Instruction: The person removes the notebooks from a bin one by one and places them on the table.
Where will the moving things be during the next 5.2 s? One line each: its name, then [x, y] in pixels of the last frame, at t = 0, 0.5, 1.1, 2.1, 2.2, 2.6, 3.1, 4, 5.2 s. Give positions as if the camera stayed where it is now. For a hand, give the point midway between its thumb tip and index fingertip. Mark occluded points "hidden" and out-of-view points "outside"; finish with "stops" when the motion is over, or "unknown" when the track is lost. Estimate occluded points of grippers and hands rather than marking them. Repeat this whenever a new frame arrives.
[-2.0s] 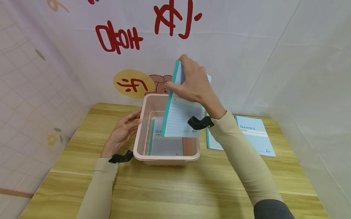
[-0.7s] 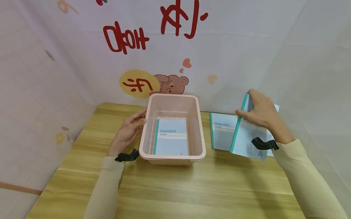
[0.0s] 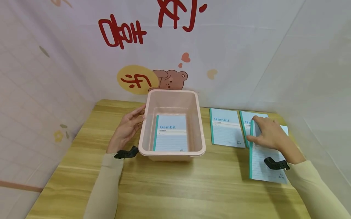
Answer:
light blue Gambit notebook: [269, 153] [273, 168] [272, 175] [274, 179] stops
right hand: [251, 130] [251, 145] [248, 154] [246, 131] [244, 127] [232, 115] [214, 106] [180, 98] [155, 112]

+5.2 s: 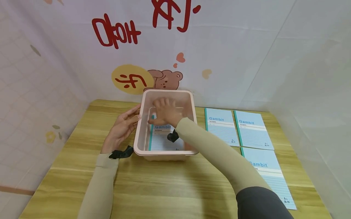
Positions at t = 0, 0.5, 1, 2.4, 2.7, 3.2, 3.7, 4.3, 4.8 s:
light blue Gambit notebook: [166, 134] [166, 134] [167, 134] [168, 128] [168, 126] [167, 121] [169, 113] [185, 97] [214, 101]
right hand: [150, 112] [151, 116] [153, 121] [150, 112] [148, 109] [147, 104] [149, 92] [166, 71] [201, 76]

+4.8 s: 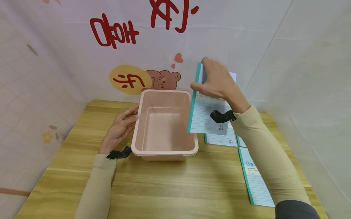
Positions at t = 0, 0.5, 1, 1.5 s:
light blue Gambit notebook: [212, 101] [225, 121] [223, 148] [222, 165]
right hand: [199, 76] [214, 98] [209, 126] [205, 144]

